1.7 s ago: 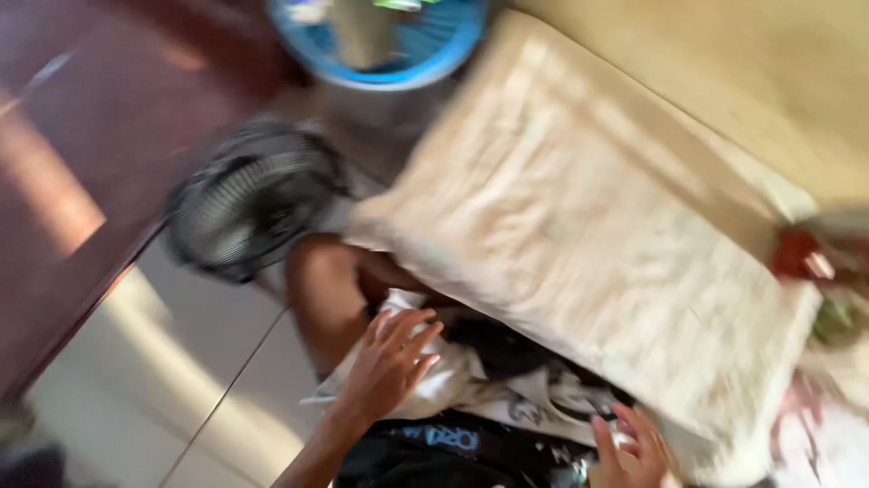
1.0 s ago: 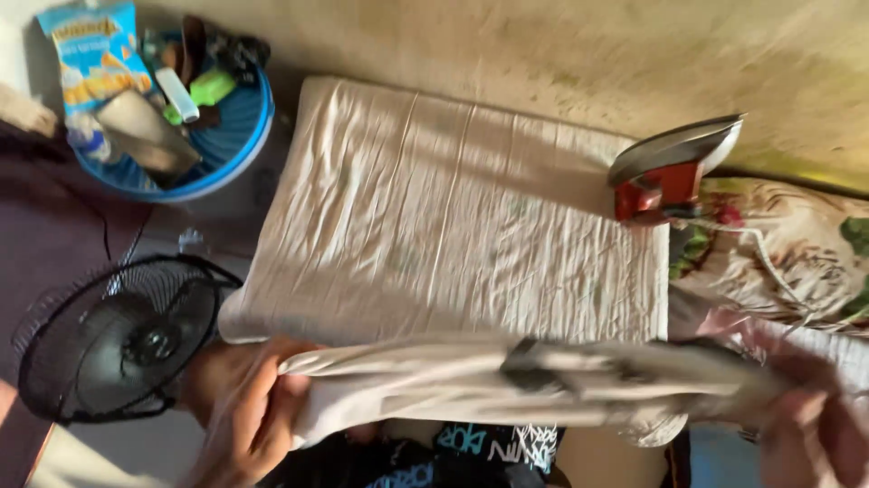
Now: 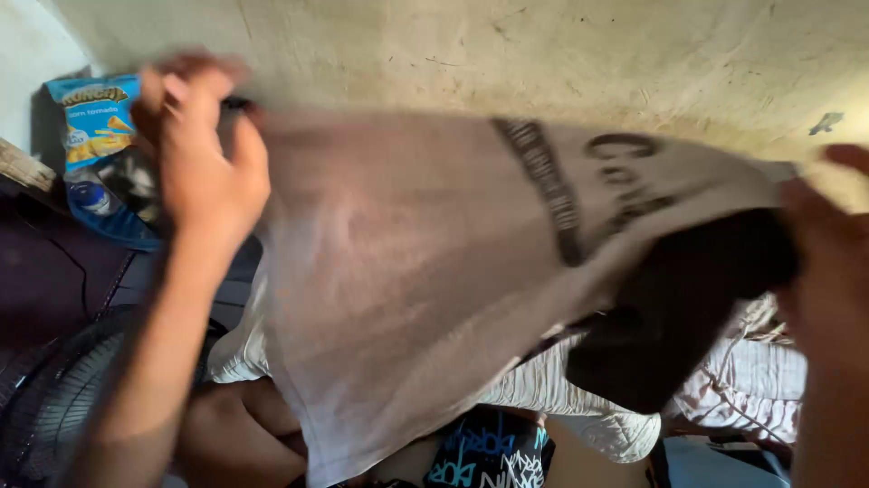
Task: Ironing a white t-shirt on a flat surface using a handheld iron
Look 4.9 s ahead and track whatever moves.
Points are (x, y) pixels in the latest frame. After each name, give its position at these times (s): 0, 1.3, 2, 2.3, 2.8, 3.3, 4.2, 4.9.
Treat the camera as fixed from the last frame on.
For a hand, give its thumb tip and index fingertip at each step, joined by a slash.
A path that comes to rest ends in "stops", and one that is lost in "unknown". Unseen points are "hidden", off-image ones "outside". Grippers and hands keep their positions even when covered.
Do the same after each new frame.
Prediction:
white t-shirt with dark sleeves: (462, 258) (458, 233) (471, 217) (475, 211) (440, 276) (401, 274) stops
left hand: (241, 122)/(237, 87) (92, 138)/(72, 75) unknown

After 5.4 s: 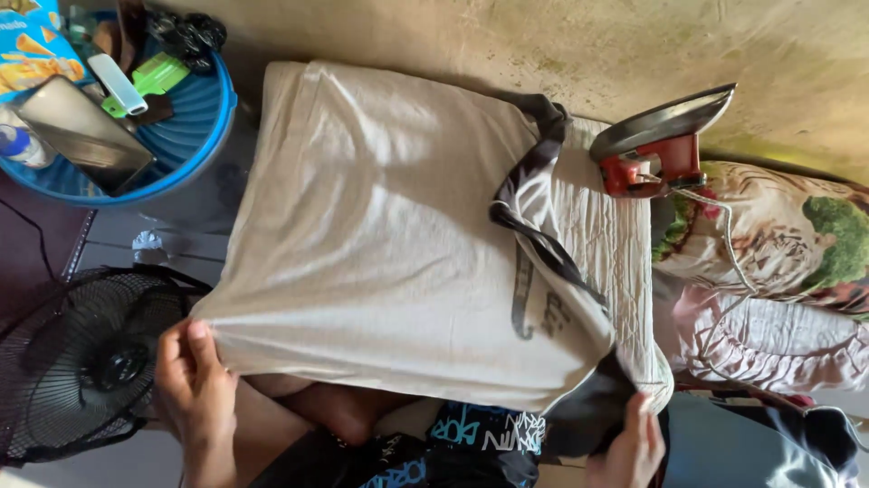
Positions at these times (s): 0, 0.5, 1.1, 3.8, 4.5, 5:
white t-shirt with dark sleeves: (401, 251) (405, 217) (405, 217) hidden hidden outside
left hand: (198, 327)/(204, 324) (302, 195)/(293, 184) (303, 209)/(286, 193) unknown
right hand: (643, 392)/(627, 392) (533, 294)/(564, 275) (588, 262)/(629, 245) unknown

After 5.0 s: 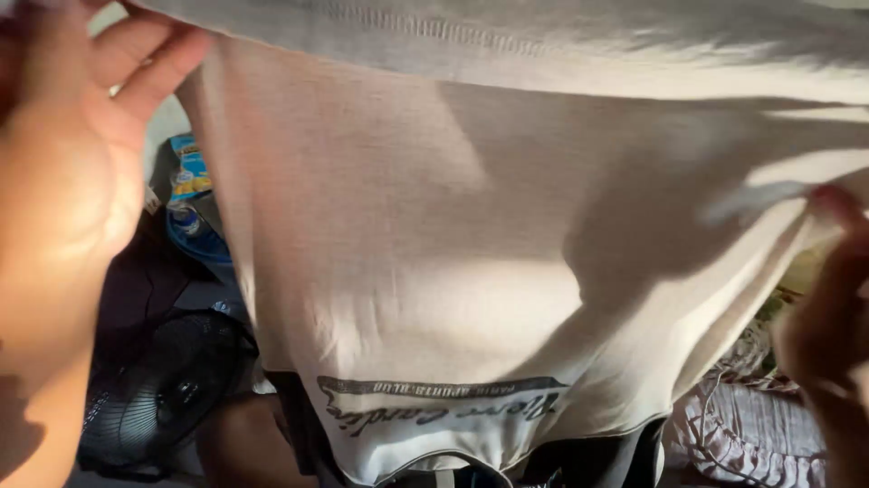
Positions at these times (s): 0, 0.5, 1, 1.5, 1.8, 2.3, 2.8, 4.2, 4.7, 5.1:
white t-shirt with dark sleeves: (462, 244) (429, 318) (437, 298) (459, 265) (456, 286) (457, 315) (457, 326) (461, 347) (488, 266) (512, 194)
left hand: outside (369, 189)/(353, 179) (301, 186)/(296, 180) (395, 174)/(384, 149) (357, 305)/(339, 278) (333, 392)/(370, 396) (310, 392)/(310, 378) (261, 383)/(265, 368) unknown
right hand: (820, 201)/(839, 235) (511, 276)/(550, 244) (560, 276)/(566, 279) (557, 229)/(554, 218) (574, 369)/(587, 364) (559, 456)/(574, 484) unknown

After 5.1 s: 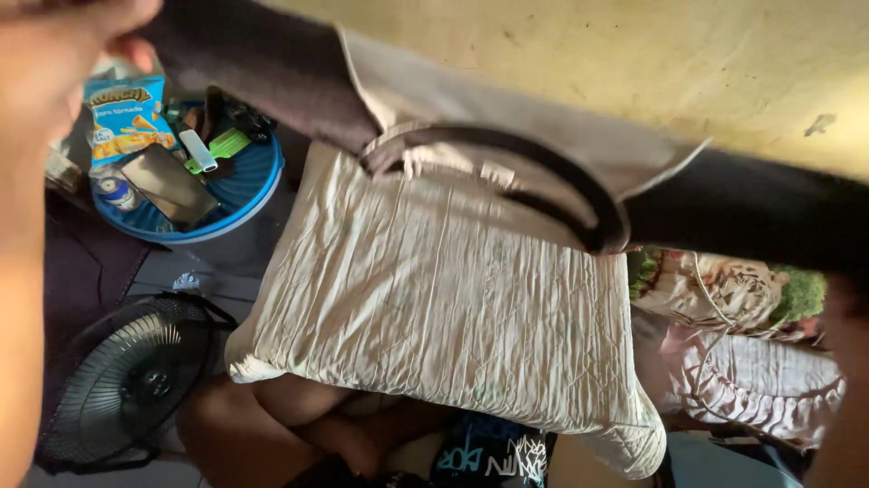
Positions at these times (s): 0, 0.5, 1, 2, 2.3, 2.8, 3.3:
white t-shirt with dark sleeves: (502, 142) (442, 280) stops
left hand: (164, 31)/(145, 16) (211, 330)/(208, 315) (270, 303)/(259, 290) (436, 184)/(440, 162) (404, 173)/(394, 152) (381, 266)/(363, 238) (365, 300)/(334, 270)
right hand: (866, 278)/(862, 266) (637, 469)/(643, 450) (667, 380)/(694, 361) (444, 210)/(445, 182) (507, 197)/(525, 172) (548, 282)/(564, 258) (486, 342)/(501, 304)

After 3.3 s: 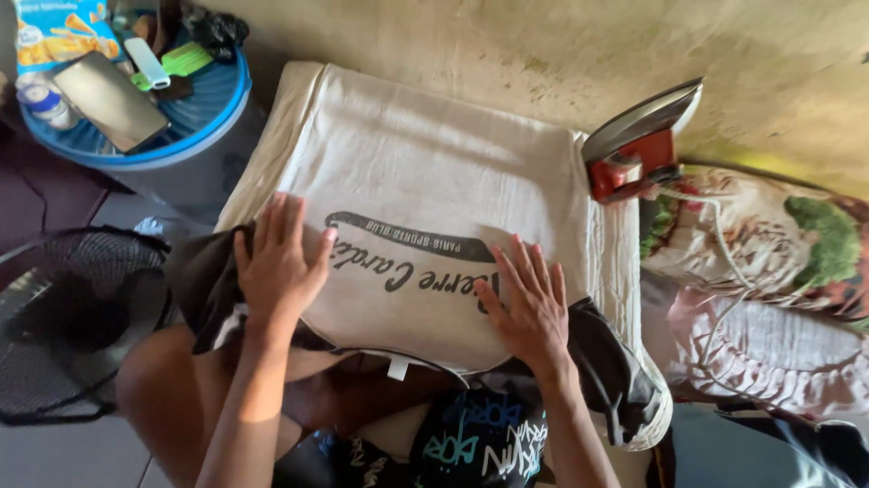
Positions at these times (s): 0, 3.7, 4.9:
right hand: (474, 287)/(494, 246) (517, 298)/(520, 282) (627, 402)/(640, 375)

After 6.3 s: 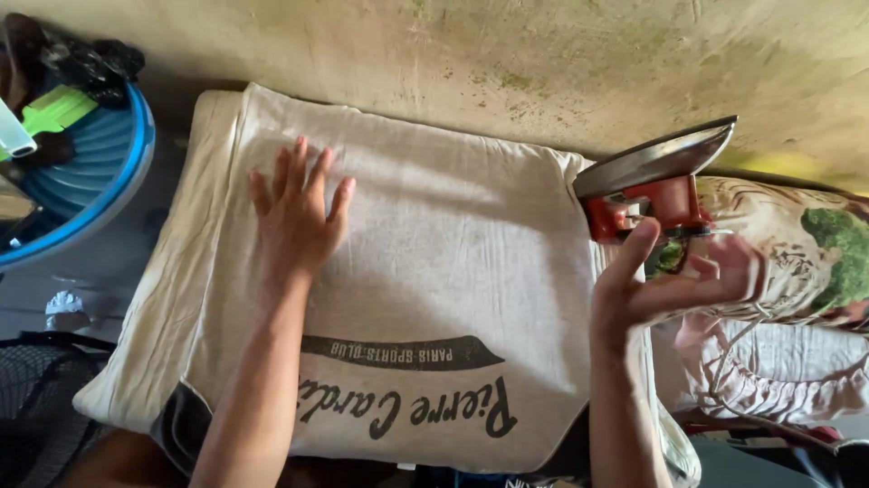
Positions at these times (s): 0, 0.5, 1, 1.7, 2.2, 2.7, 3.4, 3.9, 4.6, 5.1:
red clothes iron: (649, 187) (675, 201) (529, 284) (522, 208) (510, 342) (500, 200) (464, 373) (442, 333) (386, 184) (427, 367)
left hand: (349, 183)/(331, 150) (333, 183)/(306, 150) (333, 182)/(301, 152) (303, 174)/(280, 149) (307, 187)/(280, 158) (307, 185)/(282, 160) (305, 188)/(282, 161) (305, 186)/(279, 158) (271, 185)/(240, 156) (249, 190)/(224, 157)
right hand: (658, 224)/(721, 242) (673, 223)/(689, 228) (501, 273)/(539, 256) (503, 163)/(543, 185) (490, 339)/(535, 336) (469, 168)/(520, 173) (440, 384)/(463, 367) (456, 320)/(439, 272) (376, 137)/(380, 98) (429, 336)/(432, 282)

